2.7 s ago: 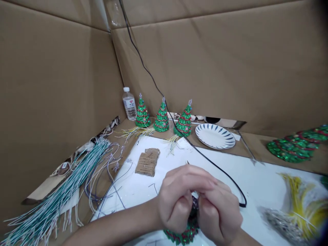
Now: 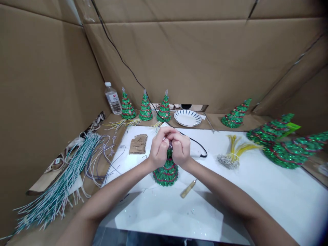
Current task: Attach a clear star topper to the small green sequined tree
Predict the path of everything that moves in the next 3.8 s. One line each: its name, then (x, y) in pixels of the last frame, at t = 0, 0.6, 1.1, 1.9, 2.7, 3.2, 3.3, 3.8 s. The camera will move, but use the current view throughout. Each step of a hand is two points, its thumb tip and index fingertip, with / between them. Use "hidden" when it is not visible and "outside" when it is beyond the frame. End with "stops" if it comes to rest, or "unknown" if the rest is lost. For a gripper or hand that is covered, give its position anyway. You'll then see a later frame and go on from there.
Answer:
small green sequined tree: (166, 170) (165, 160) (163, 155) stops
left hand: (168, 139)/(175, 133) (166, 127)/(171, 121) (164, 123)/(170, 120) (162, 118)/(166, 126) (161, 122)/(169, 118) stops
right hand: (173, 139)/(167, 145) (169, 126)/(165, 132) (168, 123)/(163, 131) (165, 117)/(160, 127) (165, 122)/(161, 127) stops

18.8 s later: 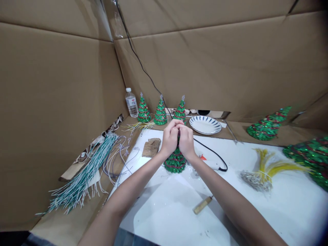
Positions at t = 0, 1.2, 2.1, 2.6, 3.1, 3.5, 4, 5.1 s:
small green sequined tree: (175, 160) (175, 160) (175, 160) (176, 157) (176, 156) (176, 154) stops
left hand: (177, 128)/(183, 126) (177, 128)/(183, 126) (177, 128)/(183, 127) (176, 126)/(174, 129) (175, 130)/(174, 139) (174, 127)/(174, 134) (175, 125)/(173, 134) (176, 125)/(170, 134)
right hand: (181, 128)/(175, 134) (181, 129)/(175, 134) (181, 129)/(175, 135) (181, 126)/(183, 136) (183, 130)/(186, 138) (182, 128)/(186, 136) stops

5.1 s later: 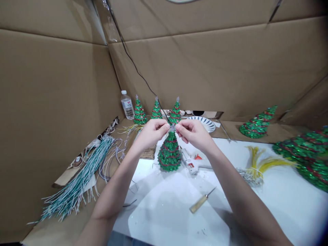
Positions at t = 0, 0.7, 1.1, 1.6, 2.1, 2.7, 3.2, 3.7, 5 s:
small green sequined tree: (170, 153) (169, 153) (170, 157) (169, 159) (169, 159) (169, 159) (169, 159) stops
clear star topper: (173, 128) (172, 128) (172, 132) (171, 136) (170, 136) (170, 136) (169, 136) stops
left hand: (171, 126)/(164, 135) (169, 126)/(164, 135) (170, 131)/(163, 139) (167, 136)/(164, 144) (173, 148)/(171, 146) (172, 149)/(168, 148) stops
right hand: (175, 127)/(179, 136) (174, 127)/(179, 136) (175, 131)/(182, 139) (174, 134)/(177, 140) (171, 135)/(172, 138) (172, 135)/(172, 138) (171, 135)/(172, 139) stops

